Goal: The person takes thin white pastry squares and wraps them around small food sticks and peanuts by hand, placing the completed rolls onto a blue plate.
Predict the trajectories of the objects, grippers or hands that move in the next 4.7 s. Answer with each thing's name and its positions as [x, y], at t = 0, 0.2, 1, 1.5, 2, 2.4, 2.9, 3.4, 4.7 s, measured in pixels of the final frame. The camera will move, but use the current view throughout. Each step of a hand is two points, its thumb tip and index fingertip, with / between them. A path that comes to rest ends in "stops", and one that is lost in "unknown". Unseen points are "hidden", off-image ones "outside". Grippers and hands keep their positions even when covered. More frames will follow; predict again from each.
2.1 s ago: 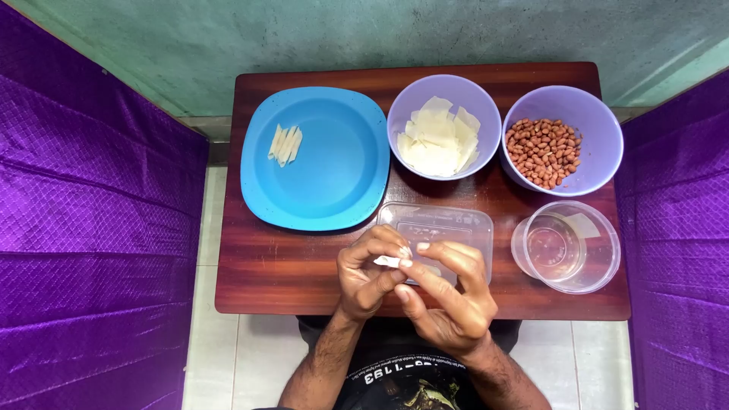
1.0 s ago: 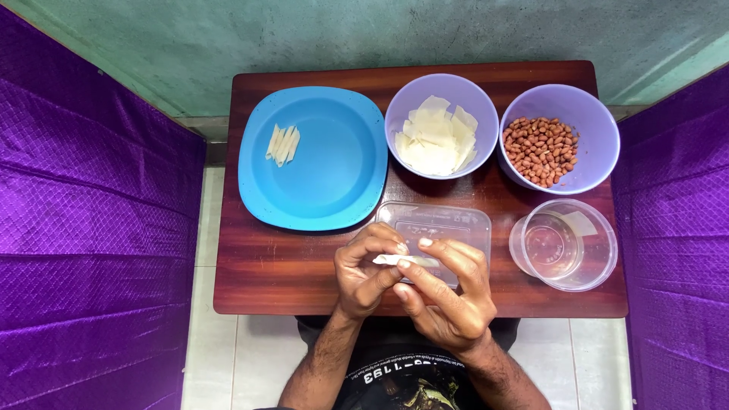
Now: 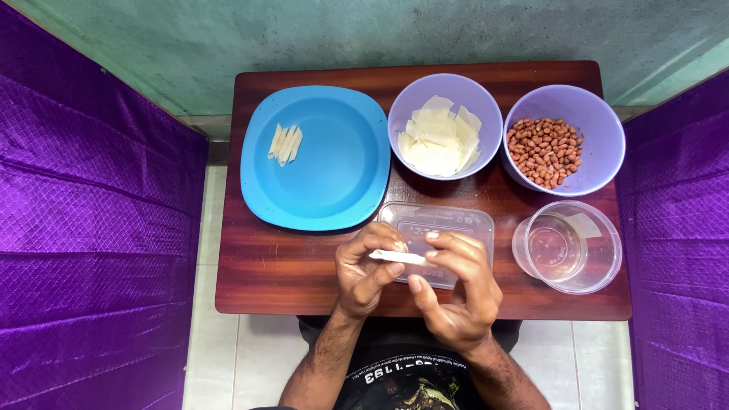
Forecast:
rolled white pastry stick: [400, 257] [403, 259] [403, 255] [375, 241] [323, 218] [291, 181] [287, 157] [291, 150] [293, 148]
left hand: [402, 264]/[400, 253] [400, 266]/[400, 255] [394, 264]/[389, 252] [361, 252]/[353, 243] [310, 231]/[302, 230] [285, 199]/[276, 191] [280, 175]/[273, 156] [282, 169]/[275, 140] [267, 157]/[278, 149]
right hand: [416, 276]/[431, 257] [413, 273]/[438, 248] [412, 264]/[426, 242] [387, 241]/[392, 218] [336, 209]/[335, 186] [303, 167]/[295, 146] [299, 141]/[288, 127] [305, 135]/[297, 121] [299, 145]/[293, 115]

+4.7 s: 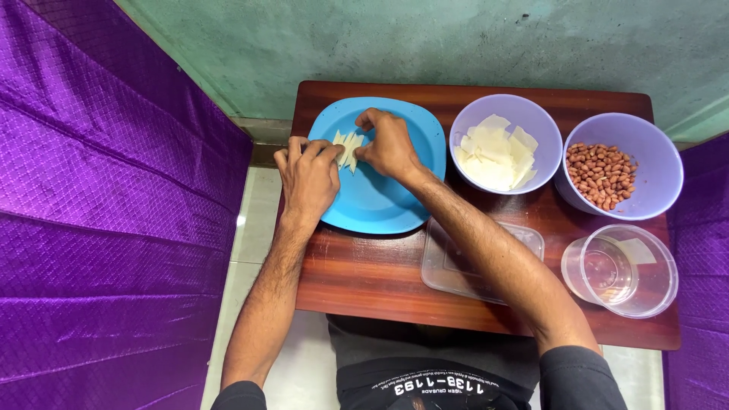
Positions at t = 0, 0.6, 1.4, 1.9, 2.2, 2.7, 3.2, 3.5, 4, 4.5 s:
rolled white pastry stick: [354, 154] [353, 155] [352, 155] [351, 154] hidden hidden hidden [371, 152] stops
left hand: [331, 160]/[342, 153] [327, 156]/[343, 140] [323, 157]/[339, 138] [325, 156]/[342, 140] [350, 166]/[359, 158] [352, 166]/[357, 156] [356, 166]/[355, 160] [357, 169]/[359, 158] [360, 168]/[360, 159] [375, 167]/[377, 158]
right hand: [359, 152]/[358, 123] [367, 138]/[361, 121] [361, 150]/[359, 123] [362, 147]/[358, 122] [369, 135]/[357, 122] [366, 136]/[361, 118] [356, 123]/[350, 104] [382, 54]/[380, 50] [496, 141]/[489, 130] [489, 184]/[467, 149]

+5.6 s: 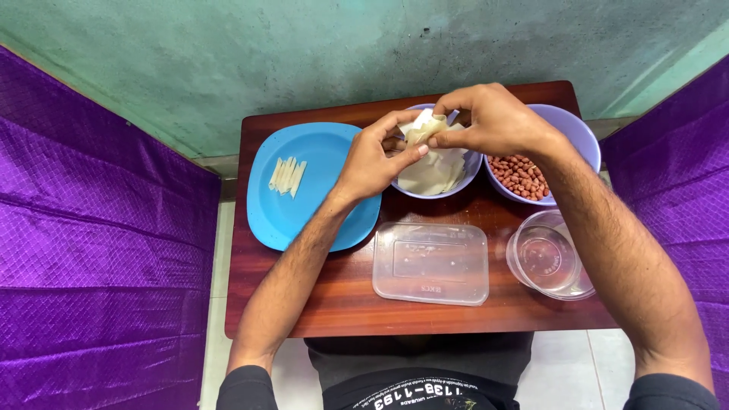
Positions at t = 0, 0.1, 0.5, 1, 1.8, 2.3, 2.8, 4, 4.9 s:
thin white pastry square: [424, 128] [424, 129] [428, 134] [428, 143] [433, 131] [431, 131] [435, 133] [440, 127] [434, 131]
left hand: [427, 148]/[424, 110] [425, 147]/[426, 113] [428, 149]/[426, 117] [421, 152]/[421, 112] [423, 139]/[426, 130] [416, 119]/[420, 143] [430, 142]/[424, 137] [435, 135]/[434, 117] [414, 143]/[415, 133]
right hand: [431, 142]/[434, 129] [435, 144]/[435, 131] [441, 153]/[427, 114] [440, 135]/[434, 125] [442, 119]/[435, 108] [444, 147]/[433, 111] [447, 123]/[441, 109] [443, 119]/[443, 102] [447, 165]/[439, 148]

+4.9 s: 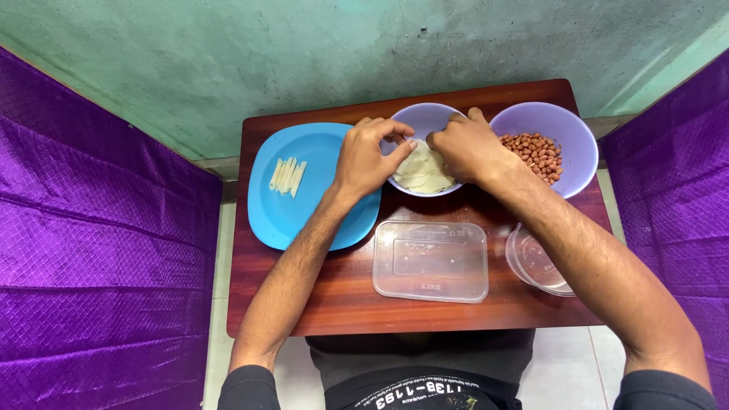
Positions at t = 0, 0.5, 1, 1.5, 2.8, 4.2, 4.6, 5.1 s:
thin white pastry square: [431, 132] [428, 134] [428, 162] [427, 166] [417, 194] [418, 196] [415, 195] [424, 186]
left hand: [412, 144]/[413, 134] [419, 150]/[415, 127] [418, 159]/[413, 129] [415, 170]/[416, 152] [396, 185]/[383, 139] [407, 185]/[392, 142] [423, 220]/[398, 149] [424, 207]/[404, 146]
right hand: [446, 164]/[437, 148] [440, 140]/[419, 118] [422, 182]/[416, 112] [432, 168]/[428, 152] [443, 204]/[444, 145] [425, 215]/[430, 178] [436, 194]/[438, 185] [436, 215]/[447, 152]

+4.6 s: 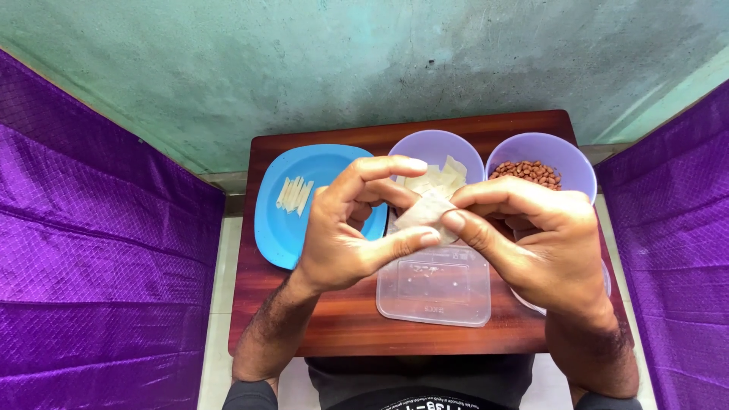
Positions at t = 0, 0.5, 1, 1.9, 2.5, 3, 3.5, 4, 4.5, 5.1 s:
thin white pastry square: [429, 216] [438, 208] [442, 217] [433, 226] [438, 228] [440, 231] [446, 222] [440, 221] stops
left hand: [436, 241]/[415, 172] [438, 228]/[420, 169] [430, 223]/[414, 164] [433, 229]/[423, 180] [424, 217]/[419, 180] [431, 222]/[419, 175] [439, 238]/[430, 175] [422, 214]/[424, 175] [417, 213]/[429, 176] [424, 226]/[423, 178]
right hand: [449, 216]/[451, 207] [449, 236]/[460, 176] [460, 210]/[476, 173] [450, 231]/[460, 176] [449, 246]/[452, 179] [449, 228]/[451, 180] [453, 226]/[460, 172] [465, 214]/[460, 177] [455, 221]/[457, 179] [452, 233]/[453, 176]

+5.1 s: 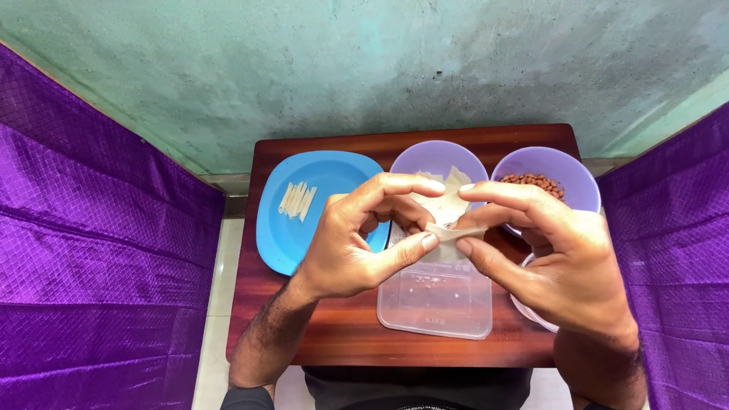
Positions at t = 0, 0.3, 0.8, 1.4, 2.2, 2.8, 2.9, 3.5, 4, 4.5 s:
thin white pastry square: [449, 240] [451, 238] [449, 241] [451, 240] [453, 234] [450, 237] [449, 237] [449, 241] [453, 242] [435, 302]
left hand: [435, 241]/[436, 192] [430, 237]/[437, 193] [441, 240]/[440, 194] [447, 260]/[453, 207] [441, 241]/[429, 234] [436, 244]/[425, 245] [434, 243]/[421, 248] [439, 233]/[435, 237] [451, 254]/[447, 259] [427, 308]/[425, 308]
right hand: [462, 248]/[465, 191] [470, 237]/[473, 187] [458, 240]/[460, 189] [464, 241]/[473, 178] [467, 224]/[468, 220] [461, 239]/[462, 205] [467, 238]/[465, 199] [455, 245]/[454, 197] [462, 248]/[458, 206] [440, 299]/[434, 260]

